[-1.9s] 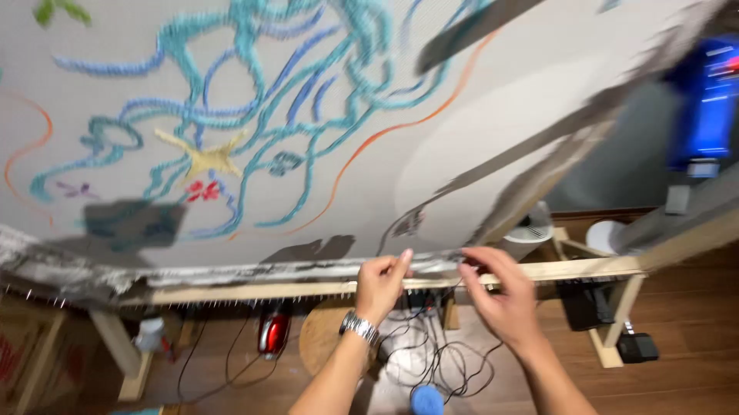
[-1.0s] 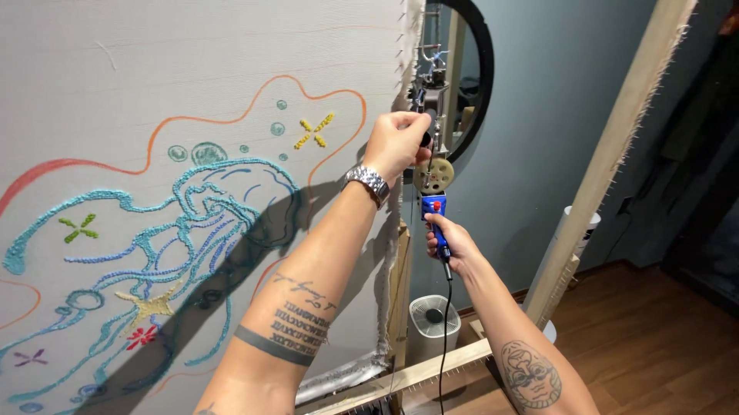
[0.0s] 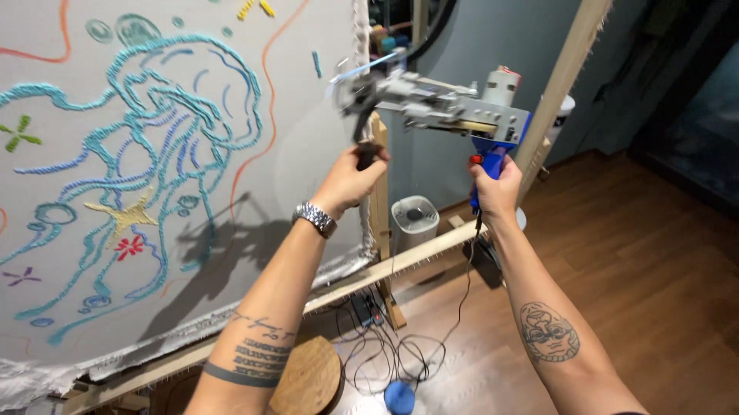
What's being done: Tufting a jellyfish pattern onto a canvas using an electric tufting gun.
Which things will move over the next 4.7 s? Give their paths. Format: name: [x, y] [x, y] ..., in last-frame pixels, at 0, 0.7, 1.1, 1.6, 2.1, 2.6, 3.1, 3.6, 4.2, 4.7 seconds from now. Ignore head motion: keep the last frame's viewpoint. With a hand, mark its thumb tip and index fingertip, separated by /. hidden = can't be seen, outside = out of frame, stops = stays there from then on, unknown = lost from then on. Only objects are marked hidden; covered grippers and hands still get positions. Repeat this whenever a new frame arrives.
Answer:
silver and blue electric tufting gun: [448, 115] [258, 237] [235, 256] [225, 258] [219, 273] [263, 274] [236, 275] [189, 278] [189, 265] [196, 266]
left hand: [383, 165]/[386, 155] [236, 268]/[234, 270] [218, 286]/[220, 289] [213, 288]/[216, 290] [219, 294]/[206, 290] [252, 297]/[256, 299] [225, 307]/[222, 299] [224, 301]/[225, 299] [198, 280]/[194, 282] [189, 286]/[192, 275]
right hand: [471, 159]/[482, 162] [326, 254]/[331, 236] [308, 268]/[312, 249] [300, 271]/[300, 250] [278, 276]/[290, 282] [320, 278]/[327, 278] [308, 258]/[311, 283] [215, 293]/[229, 271] [218, 291]/[225, 288] [229, 299]/[237, 296]

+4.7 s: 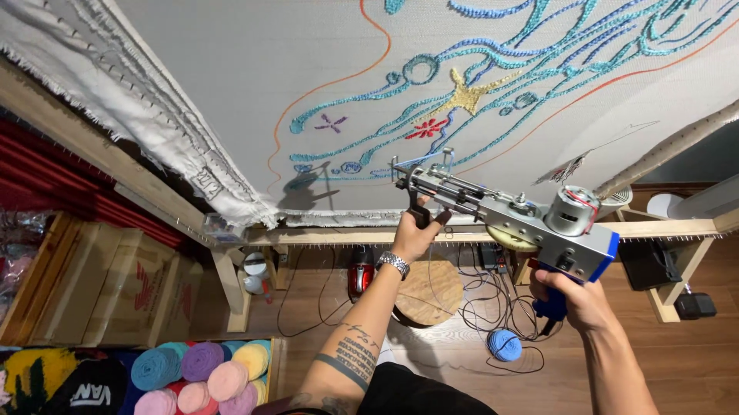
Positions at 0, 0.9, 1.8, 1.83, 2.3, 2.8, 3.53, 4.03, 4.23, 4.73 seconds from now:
silver and blue electric tufting gun: [515, 219] [561, 258] [502, 204] [502, 204] [498, 201] [485, 187] [468, 158] [456, 153] [450, 150] [460, 149]
left hand: [445, 217]/[434, 198] [481, 245]/[473, 224] [432, 166]/[439, 168] [431, 166]/[439, 168] [427, 167]/[436, 168] [425, 158]/[428, 163] [425, 132]/[427, 144] [424, 128]/[423, 149] [418, 124]/[411, 147] [423, 115]/[408, 144]
right hand: [539, 276]/[548, 277] [587, 330]/[585, 314] [497, 274]/[507, 270] [496, 274]/[506, 269] [490, 272]/[497, 263] [468, 255]/[472, 264] [446, 216]/[453, 214] [437, 208]/[449, 189] [437, 204]/[442, 187] [443, 207]/[445, 197]

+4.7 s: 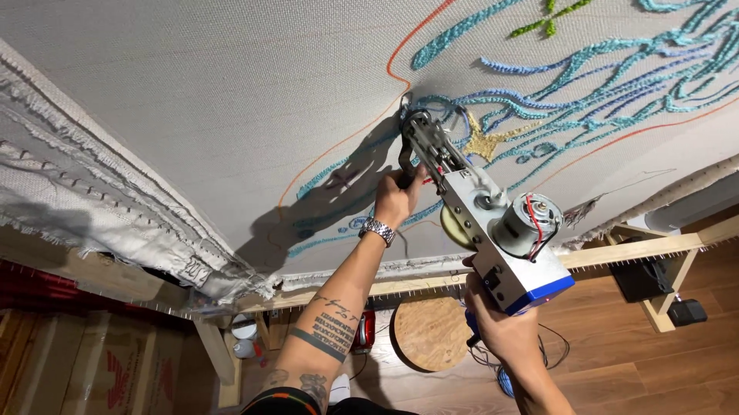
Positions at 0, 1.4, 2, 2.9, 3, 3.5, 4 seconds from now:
silver and blue electric tufting gun: [475, 207] [571, 267] [572, 276] [571, 272] [563, 269] [545, 253] [518, 237]
left hand: [426, 166]/[411, 196] [486, 229]/[489, 235] [482, 249]/[481, 244] [478, 247]/[486, 248] [477, 247]/[484, 246] [470, 239]/[469, 233] [459, 218]/[454, 210]
right hand: [470, 280]/[470, 266] [573, 357]/[569, 353] [582, 364]/[562, 343] [579, 362]/[574, 347] [575, 362]/[551, 319] [549, 350]/[538, 325] [517, 330]/[513, 325]

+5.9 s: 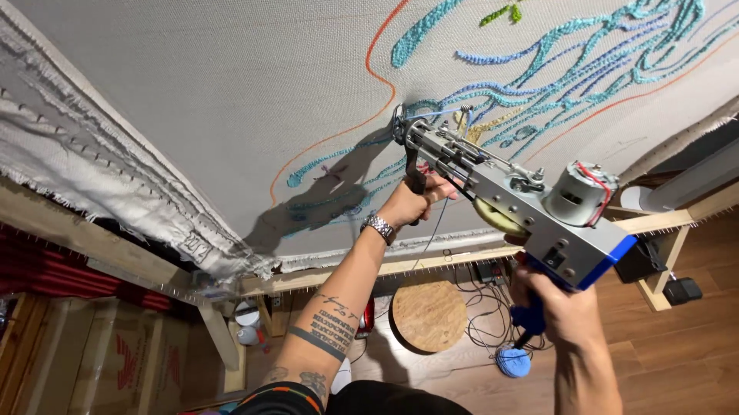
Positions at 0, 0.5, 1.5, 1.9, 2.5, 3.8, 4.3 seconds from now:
silver and blue electric tufting gun: [510, 198] [557, 223] [575, 229] [578, 232] [562, 239] [547, 230] [550, 232]
left hand: [450, 186]/[457, 188] [478, 200]/[479, 197] [410, 150]/[397, 154] [386, 130]/[385, 126] [393, 166]/[389, 174] [462, 204]/[470, 212] [467, 211]/[476, 208]
right hand: [520, 274]/[525, 262] [562, 306]/[552, 280] [575, 309]/[576, 304] [577, 314]/[573, 304] [567, 318]/[558, 292] [564, 311]/[553, 298] [566, 313]/[569, 312]

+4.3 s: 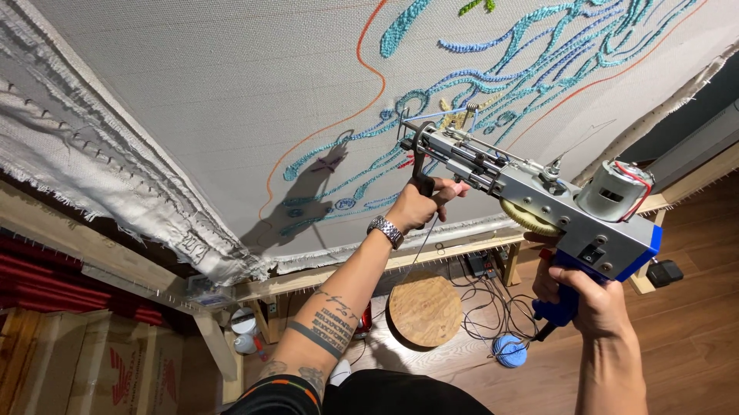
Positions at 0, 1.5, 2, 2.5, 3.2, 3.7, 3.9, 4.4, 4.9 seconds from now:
silver and blue electric tufting gun: [535, 201] [481, 174] [464, 157] [462, 153] [500, 175] [541, 186] [546, 186] [526, 191] [510, 184]
left hand: [458, 189]/[466, 187] [434, 161]/[428, 158] [421, 148]/[423, 152] [424, 139]/[414, 144] [445, 164]/[438, 161] [464, 169]/[469, 176] [469, 166]/[472, 174] [459, 178]/[461, 186] [453, 178]/[449, 175]
right hand: [553, 271]/[556, 270] [489, 237]/[488, 234] [468, 215]/[466, 211] [473, 210]/[467, 201] [516, 242]/[513, 223] [552, 260]/[529, 235] [556, 263]/[535, 233] [539, 264]/[545, 268] [520, 254]/[520, 252]

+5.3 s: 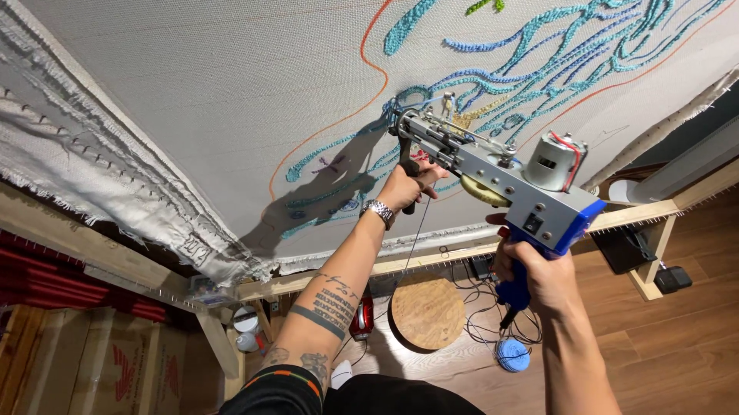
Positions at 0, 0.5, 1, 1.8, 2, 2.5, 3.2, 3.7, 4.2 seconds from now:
silver and blue electric tufting gun: [492, 179] [461, 165] [466, 163] [518, 189] [535, 200] [573, 201] [568, 206] [569, 207] [546, 214]
left hand: [444, 171]/[439, 167] [426, 154]/[425, 158] [429, 150]/[422, 155] [457, 174]/[461, 184] [464, 180]/[470, 185] [393, 126]/[394, 128] [386, 119]/[386, 115] [397, 161]/[393, 161] [454, 201]/[456, 177]
right hand: [499, 245]/[499, 244] [475, 226]/[482, 227] [478, 222]/[476, 209] [535, 264]/[541, 254] [551, 277]/[541, 263] [579, 281]/[561, 252] [574, 287]/[563, 265] [573, 284]/[562, 258] [558, 290]/[545, 268]

